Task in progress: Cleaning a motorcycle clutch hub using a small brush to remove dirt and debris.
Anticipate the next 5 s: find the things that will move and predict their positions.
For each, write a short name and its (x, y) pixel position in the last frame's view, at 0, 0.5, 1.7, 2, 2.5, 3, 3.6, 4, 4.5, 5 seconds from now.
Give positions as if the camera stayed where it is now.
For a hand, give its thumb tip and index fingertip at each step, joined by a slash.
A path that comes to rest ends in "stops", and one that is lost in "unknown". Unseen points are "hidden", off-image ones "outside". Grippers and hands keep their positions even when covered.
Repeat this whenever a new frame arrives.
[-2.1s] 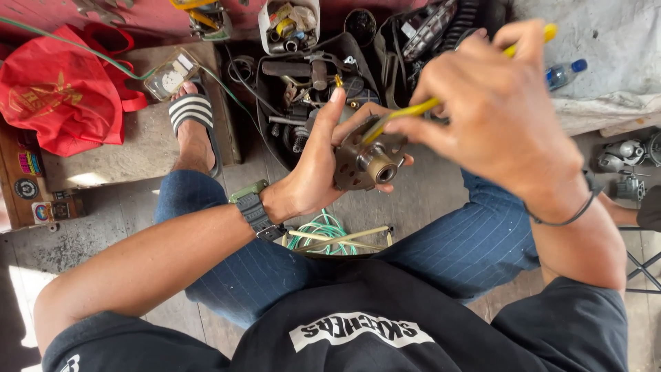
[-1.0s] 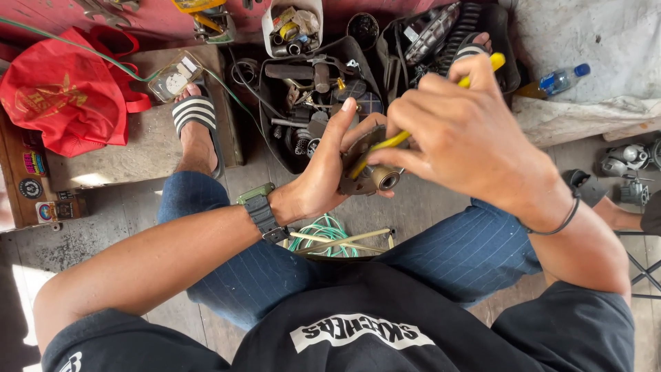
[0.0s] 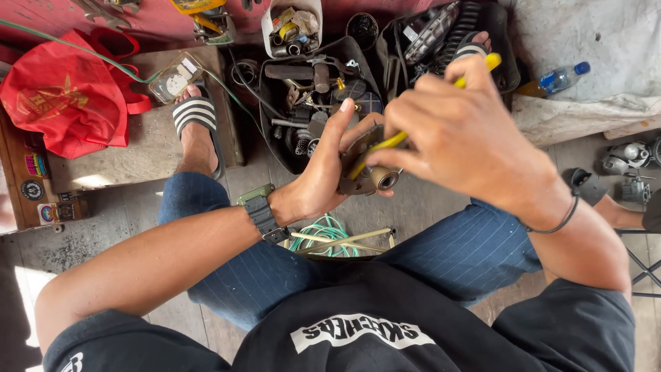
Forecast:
yellow toothbrush: (400, 137) (422, 113) (402, 134) (396, 140) (419, 116) (397, 138) (417, 118) (415, 121) (400, 137) (414, 122)
left hand: (350, 100)/(395, 142) (349, 98)/(404, 136) (354, 101)/(399, 142) (353, 101)/(394, 146) (348, 99)/(407, 129) (350, 99)/(393, 144) (350, 97)/(406, 131) (349, 98)/(403, 133) (352, 100)/(396, 142) (350, 99)/(406, 133)
right hand: (366, 157)/(404, 132) (376, 139)/(421, 117) (368, 153)/(408, 129) (366, 160)/(403, 133) (372, 145)/(412, 122) (364, 159)/(401, 132) (374, 142)/(416, 122) (372, 146)/(415, 123) (367, 156)/(405, 132) (372, 148)/(410, 123)

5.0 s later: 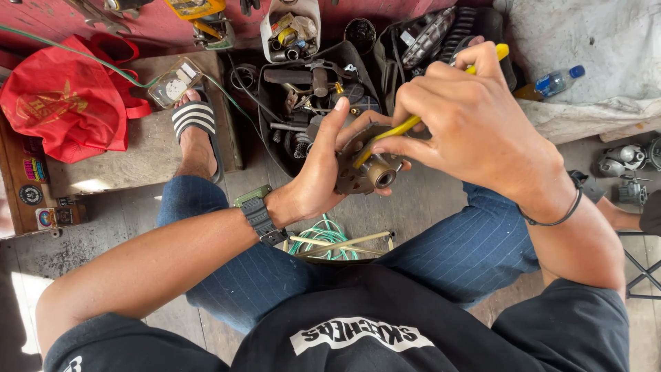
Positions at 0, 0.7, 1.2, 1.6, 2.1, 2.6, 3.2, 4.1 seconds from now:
yellow toothbrush: (411, 123) (402, 130) (404, 128) (394, 137) (407, 120) (398, 135) (398, 132) (415, 118)
left hand: (347, 100)/(403, 134) (347, 101)/(395, 142) (348, 101)/(399, 136) (346, 101)/(388, 143) (341, 100)/(397, 133) (347, 104)/(391, 144) (342, 103)/(396, 135) (343, 102)/(399, 136)

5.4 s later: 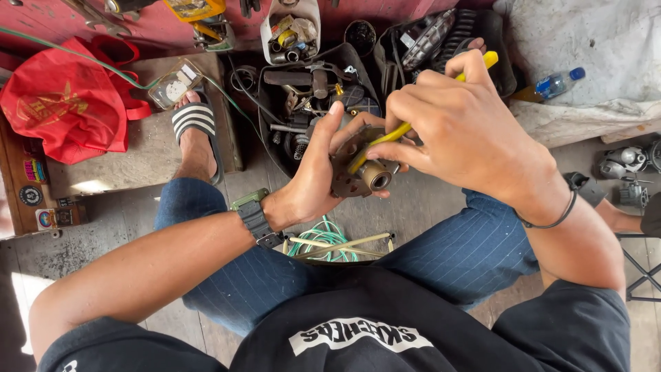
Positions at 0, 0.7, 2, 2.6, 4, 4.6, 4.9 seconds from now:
round metal clutch hub: (365, 168) (364, 169) (366, 251) (360, 249) (333, 256) (338, 247) (338, 251)
yellow toothbrush: (402, 129) (403, 127) (410, 187) (418, 190) (353, 218) (354, 207) (355, 204)
left hand: (338, 104)/(398, 134) (336, 105)/(394, 132) (328, 219)/(381, 208) (332, 227)/(374, 214) (307, 233)/(342, 218) (309, 220)/(347, 205) (308, 223)/(343, 221)
right hand: (368, 152)/(404, 124) (366, 148)/(404, 122) (360, 213)/(398, 192) (365, 212)/(401, 198) (323, 235)/(357, 214) (317, 225)/(352, 208) (325, 225)/(353, 201)

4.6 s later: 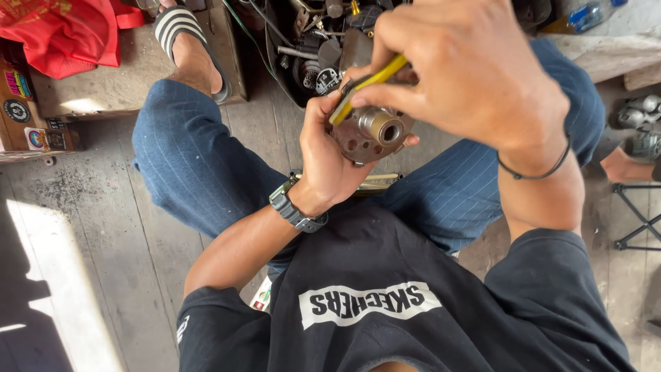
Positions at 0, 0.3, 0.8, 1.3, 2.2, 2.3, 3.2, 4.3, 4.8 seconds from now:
yellow toothbrush: (393, 67) (392, 68) (390, 61) (390, 61) (393, 68) (411, 47) (408, 44) (397, 59) (396, 57)
left hand: (339, 89)/(384, 69) (338, 91)/(379, 85) (334, 82)/(380, 69) (333, 83)/(374, 66) (342, 79)/(377, 65) (341, 78)/(388, 59) (346, 80)/(386, 68) (344, 82)/(376, 81) (344, 83)/(379, 76)
right hand: (349, 93)/(391, 68) (357, 95)/(390, 66) (360, 86)/(391, 62) (360, 90)/(386, 64) (366, 99)/(398, 68) (374, 81)/(404, 51) (372, 80)/(401, 49) (370, 78)/(400, 54) (365, 84)/(394, 57)

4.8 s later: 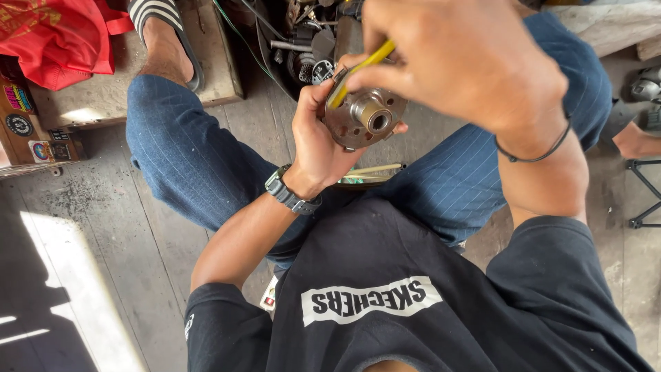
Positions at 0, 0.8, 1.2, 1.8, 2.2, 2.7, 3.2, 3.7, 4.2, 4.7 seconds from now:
yellow toothbrush: (385, 50) (403, 36) (386, 57) (401, 38) (395, 39) (389, 50) (388, 46) (375, 62) (399, 31) (373, 64)
left hand: (333, 80)/(368, 71) (331, 77)/(378, 61) (332, 77)/(372, 57) (334, 76)/(377, 57) (334, 76)/(378, 63) (335, 77)/(374, 67) (334, 77)/(367, 67) (336, 76)/(372, 72) (335, 77)/(371, 63) (333, 76)/(366, 69)
right hand: (354, 80)/(382, 50) (367, 72)/(399, 40) (360, 85)/(395, 52) (363, 75)/(395, 42) (366, 65)/(394, 37) (363, 70)/(390, 48) (356, 74)/(386, 46) (349, 87)/(377, 55) (362, 65)/(393, 34) (349, 82)/(377, 55)

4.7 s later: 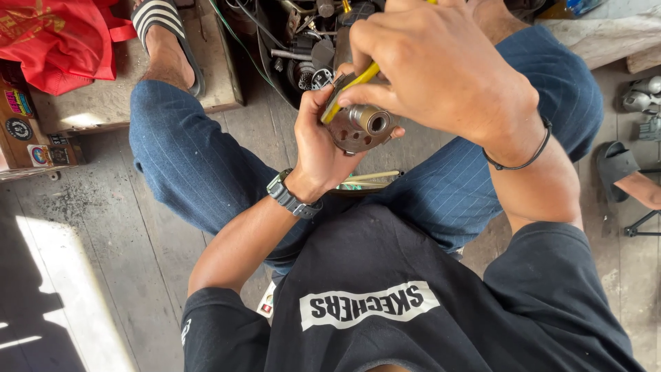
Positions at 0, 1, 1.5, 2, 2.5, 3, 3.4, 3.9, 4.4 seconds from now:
yellow toothbrush: (371, 71) (380, 58) (371, 69) (383, 54) (382, 56) (369, 72) (372, 68) (369, 74) (378, 65)
right hand: (347, 89)/(375, 63) (352, 88)/(380, 55) (344, 95)/(374, 64) (353, 81)/(383, 55) (352, 82)/(384, 52) (345, 96)/(374, 64) (347, 93)/(375, 64) (345, 103)/(370, 70) (349, 98)/(379, 66)

